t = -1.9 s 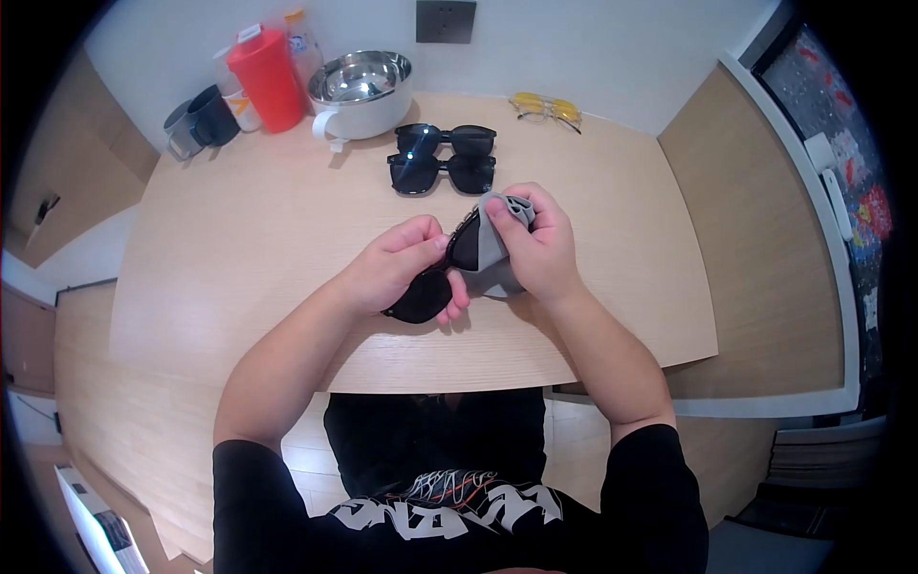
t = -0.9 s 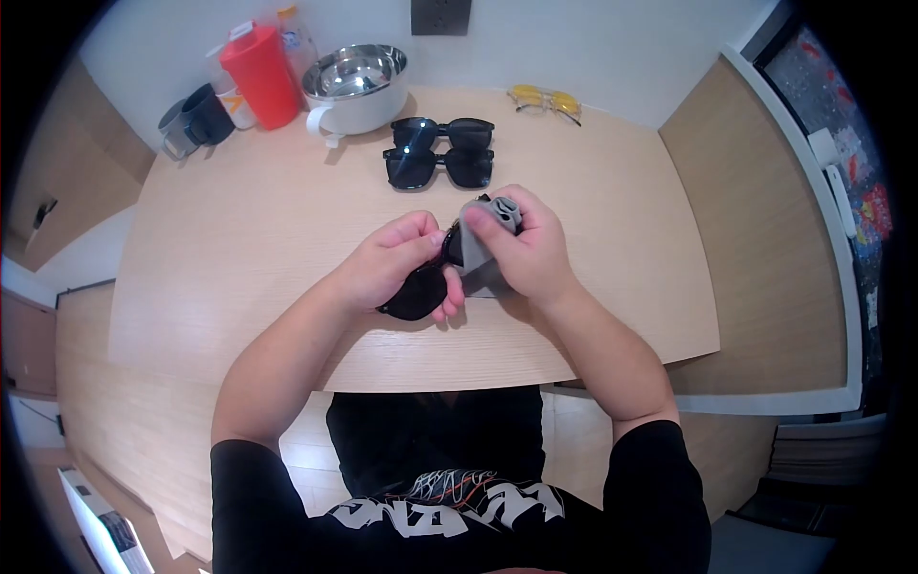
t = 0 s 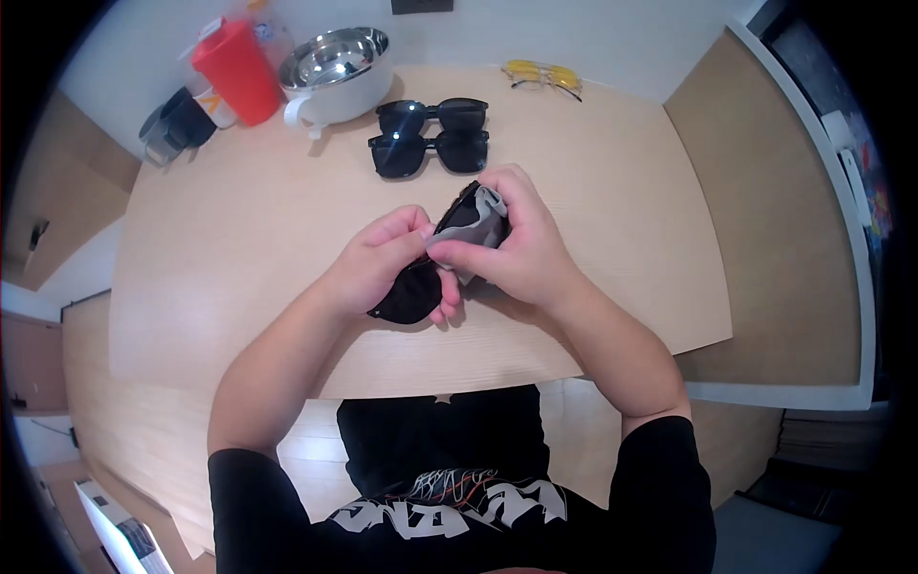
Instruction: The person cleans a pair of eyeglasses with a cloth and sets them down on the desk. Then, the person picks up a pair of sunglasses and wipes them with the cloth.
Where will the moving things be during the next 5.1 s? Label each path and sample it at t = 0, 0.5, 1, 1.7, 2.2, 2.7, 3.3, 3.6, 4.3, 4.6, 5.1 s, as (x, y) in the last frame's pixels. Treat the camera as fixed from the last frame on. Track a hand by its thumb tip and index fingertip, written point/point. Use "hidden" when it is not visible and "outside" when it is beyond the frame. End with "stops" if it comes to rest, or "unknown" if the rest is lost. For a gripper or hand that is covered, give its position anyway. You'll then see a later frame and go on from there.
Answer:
black sunglasses with gold trim: (430, 257) (425, 258) (425, 254) (428, 260) (429, 260) (417, 250) (416, 244) (412, 243) (416, 250) (419, 254) (418, 259)
left hand: (428, 227)/(430, 246) (424, 229)/(426, 245) (423, 231)/(429, 245) (428, 232)/(435, 248) (426, 229)/(433, 246) (414, 219)/(422, 238) (405, 215)/(413, 235) (399, 213)/(409, 231) (406, 219)/(418, 237) (413, 224)/(413, 243) (411, 226)/(420, 246)
right hand: (450, 231)/(471, 197) (448, 233)/(458, 232) (447, 241)/(460, 219) (460, 222)/(470, 208) (465, 211)/(467, 205) (459, 211)/(472, 191) (443, 232)/(453, 201) (443, 228)/(452, 201) (445, 222)/(459, 195) (436, 241)/(449, 203) (450, 217)/(468, 188)

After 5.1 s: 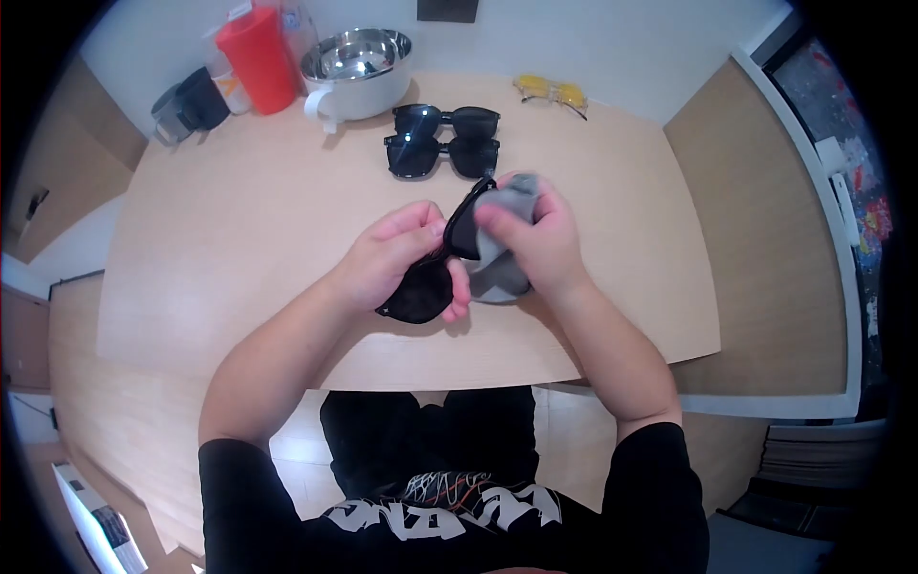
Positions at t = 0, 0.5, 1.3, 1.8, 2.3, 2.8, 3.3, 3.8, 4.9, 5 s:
right hand: (475, 215)/(491, 191) (502, 186)/(515, 181) (466, 221)/(493, 185) (485, 195)/(509, 173) (479, 206)/(506, 172) (499, 186)/(518, 166) (470, 209)/(497, 179) (461, 220)/(492, 176) (450, 244)/(475, 191) (476, 208)/(495, 179)

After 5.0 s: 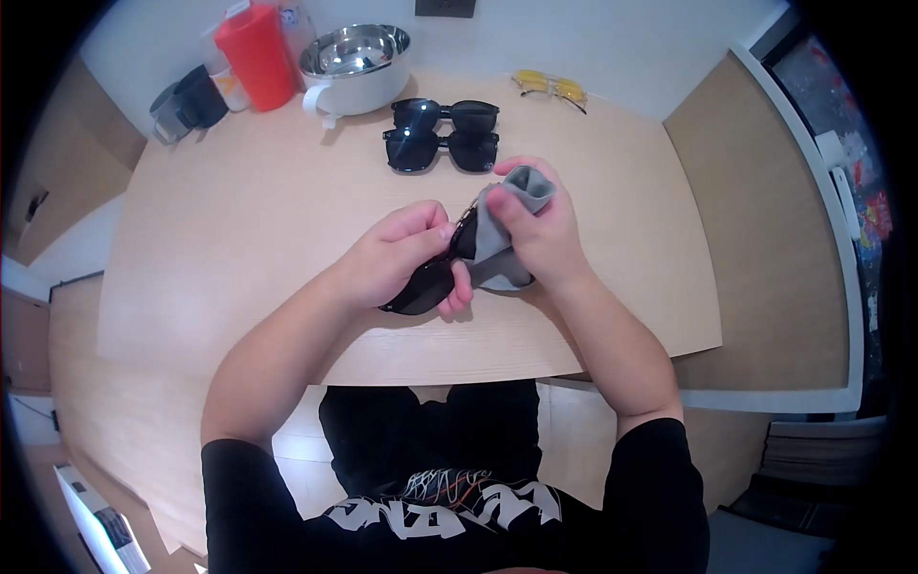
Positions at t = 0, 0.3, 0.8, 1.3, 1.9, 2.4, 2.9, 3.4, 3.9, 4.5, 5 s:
black sunglasses with gold trim: (448, 255) (444, 255) (447, 250) (445, 251) (443, 246) (439, 241) (435, 240) (433, 239) (437, 248) (445, 256) (447, 254)
grey cleaning cloth: (502, 231) (486, 243) (496, 235) (498, 234) (498, 230) (502, 227) stops
left hand: (448, 224)/(448, 241) (447, 225)/(446, 242) (446, 224)/(446, 241) (444, 222)/(445, 240) (439, 218)/(440, 236) (435, 211)/(435, 230) (430, 209)/(432, 227) (426, 205)/(434, 226) (434, 214)/(434, 233) (444, 228)/(446, 242) (443, 224)/(445, 241)
right hand: (479, 201)/(498, 172) (455, 250)/(468, 194) (463, 234)/(478, 187) (471, 217)/(489, 183) (470, 218)/(487, 182) (475, 210)/(493, 175) (488, 193)/(499, 171) (492, 187)/(500, 168) (490, 198)/(498, 173) (477, 217)/(489, 182) (480, 207)/(496, 174)

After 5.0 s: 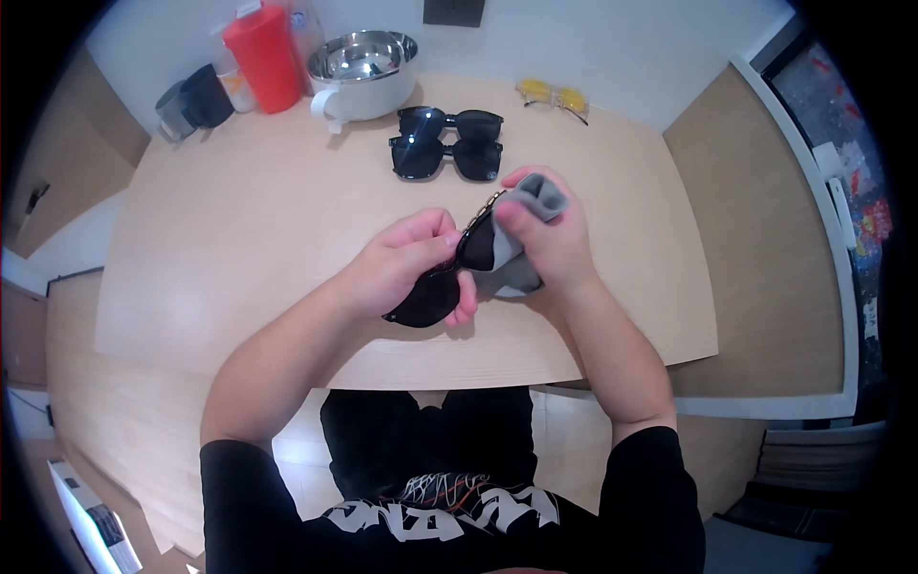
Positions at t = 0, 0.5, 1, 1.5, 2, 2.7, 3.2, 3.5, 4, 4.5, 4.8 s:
black sunglasses with gold trim: (455, 261) (454, 263) (451, 255) (451, 249) (443, 243) (437, 233) (438, 234) (439, 236) stops
grey cleaning cloth: (514, 237) (511, 239) (505, 239) (498, 241) (491, 243) (498, 235) (496, 239) (502, 237) (500, 240) stops
left hand: (452, 232)/(453, 249) (452, 236)/(454, 248) (449, 227)/(453, 244) (447, 222)/(451, 240) (438, 214)/(439, 229) (427, 202)/(434, 219) (429, 203)/(435, 218) (429, 205)/(432, 220) (441, 219)/(440, 234) (439, 219)/(442, 233) (436, 212)/(439, 228)
right hand: (488, 216)/(504, 184) (484, 215)/(502, 188) (480, 210)/(501, 185) (465, 233)/(497, 183) (458, 248)/(485, 192) (478, 214)/(501, 186) (471, 221)/(491, 187) (474, 219)/(494, 192) (471, 224)/(485, 195) (473, 221)/(480, 203) (469, 222)/(476, 205)

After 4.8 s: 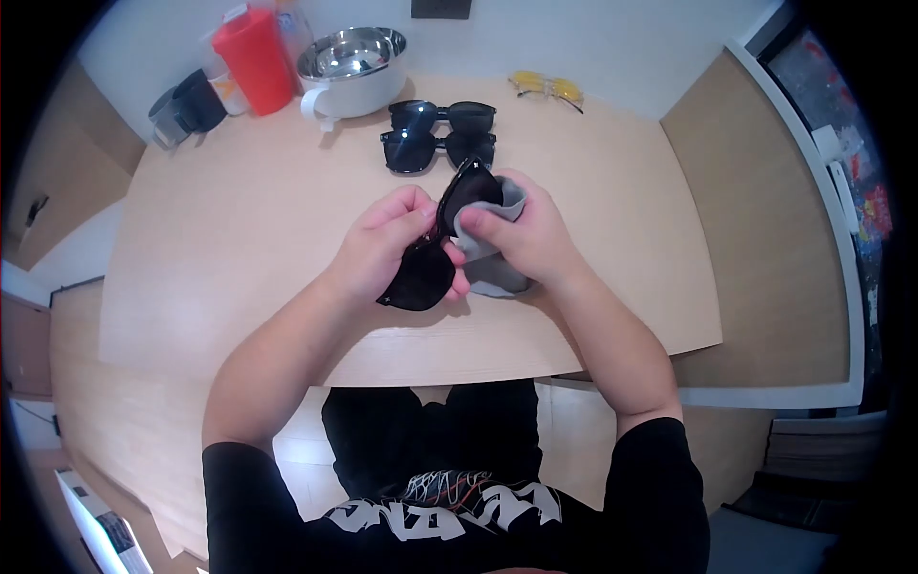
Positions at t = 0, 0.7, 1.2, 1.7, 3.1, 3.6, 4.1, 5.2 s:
black sunglasses with gold trim: (438, 235) (420, 208) (423, 210) (417, 209) (422, 209) (397, 197) (382, 188) (380, 186)
grey cleaning cloth: (492, 235) (538, 188) (466, 226) (478, 231) (469, 223) (411, 263) (397, 271) (407, 248)
left hand: (429, 206)/(432, 222) (404, 181)/(420, 195) (406, 181)/(417, 193) (396, 183)/(415, 190) (395, 186)/(409, 196) (379, 178)/(390, 191) (362, 170)/(378, 179) (350, 169)/(375, 169)
right hand: (463, 215)/(471, 197) (549, 167)/(559, 154) (468, 224)/(456, 192) (483, 208)/(488, 188) (465, 229)/(458, 193) (420, 311)/(383, 265) (415, 321)/(373, 273) (422, 282)/(397, 226)

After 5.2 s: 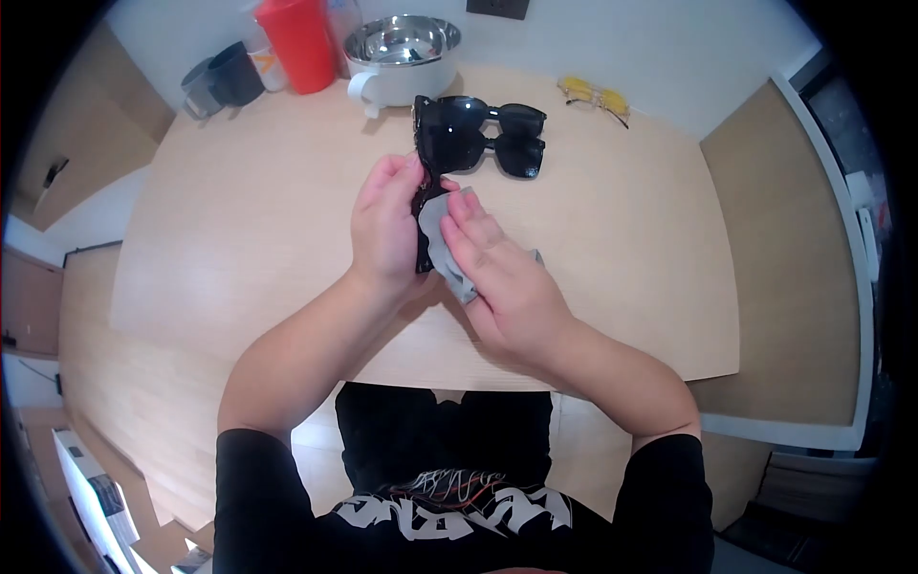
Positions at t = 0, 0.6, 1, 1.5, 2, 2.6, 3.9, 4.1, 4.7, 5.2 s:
grey cleaning cloth: (456, 247) (456, 244) (443, 267) (447, 262) (458, 249) (454, 247) (436, 273) (446, 260) (436, 270) (448, 249)
right hand: (466, 283)/(449, 223) (465, 280)/(452, 216) (450, 309)/(429, 249) (454, 306)/(432, 246) (471, 285)/(454, 224) (465, 285)/(448, 219) (449, 318)/(418, 261) (456, 300)/(435, 237) (448, 313)/(417, 257) (462, 288)/(444, 220)

